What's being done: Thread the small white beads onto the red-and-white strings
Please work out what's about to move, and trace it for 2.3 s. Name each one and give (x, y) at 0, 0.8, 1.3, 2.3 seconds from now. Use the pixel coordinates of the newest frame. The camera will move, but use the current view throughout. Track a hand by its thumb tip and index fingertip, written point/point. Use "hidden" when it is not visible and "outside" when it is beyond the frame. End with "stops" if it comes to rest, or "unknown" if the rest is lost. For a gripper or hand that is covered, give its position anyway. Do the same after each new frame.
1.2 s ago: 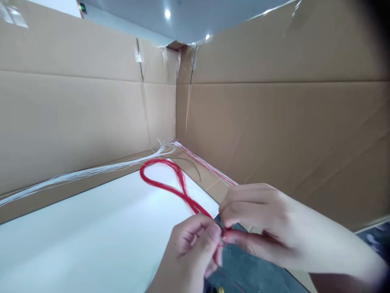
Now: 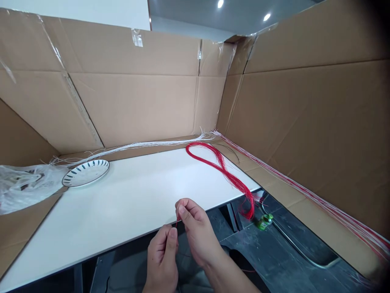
single red string: (174, 223) (173, 240) (175, 235) (193, 236)
left hand: (173, 229)/(174, 251) (169, 240)/(173, 261) (167, 239)/(170, 260) (181, 242)/(178, 268)
right hand: (176, 205)/(178, 214) (176, 214)/(174, 217) (189, 218)/(188, 215) (212, 204)/(212, 214)

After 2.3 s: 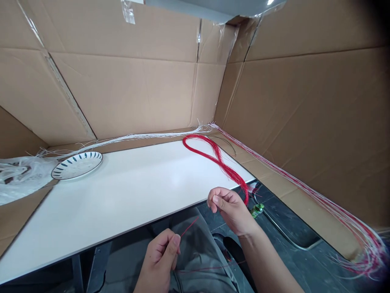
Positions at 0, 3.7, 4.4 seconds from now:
single red string: (190, 226) hidden (183, 152)
left hand: (178, 233)/(175, 257) (180, 128)/(179, 128) (180, 131)/(179, 133)

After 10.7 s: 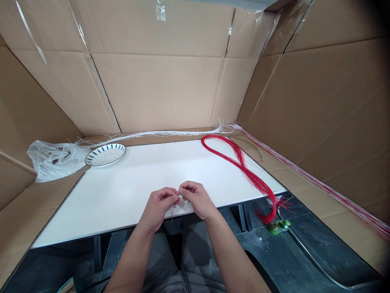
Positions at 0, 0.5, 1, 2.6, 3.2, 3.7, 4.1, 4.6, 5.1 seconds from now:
single red string: (173, 212) (173, 212) (174, 212) hidden (154, 156) (154, 156) (155, 155) (156, 155) (156, 180)
single white string: (172, 212) (173, 212) (174, 212) hidden (155, 155) (154, 155) (155, 154) (156, 154) (155, 180)
left hand: (179, 193)/(177, 197) (180, 193)/(178, 198) (179, 193)/(178, 197) (160, 151)/(164, 152) (156, 146)/(156, 148) (156, 147)/(155, 148) (156, 147)/(155, 148) (156, 146)/(156, 147) (144, 141)/(147, 141)
right hand: (178, 190)/(179, 192) (179, 190)/(181, 194) (178, 191)/(178, 192) (104, 158)/(99, 157) (105, 162)/(100, 164) (111, 160)/(107, 164) (110, 157)/(105, 162) (105, 155)/(103, 160) (142, 144)/(140, 151)

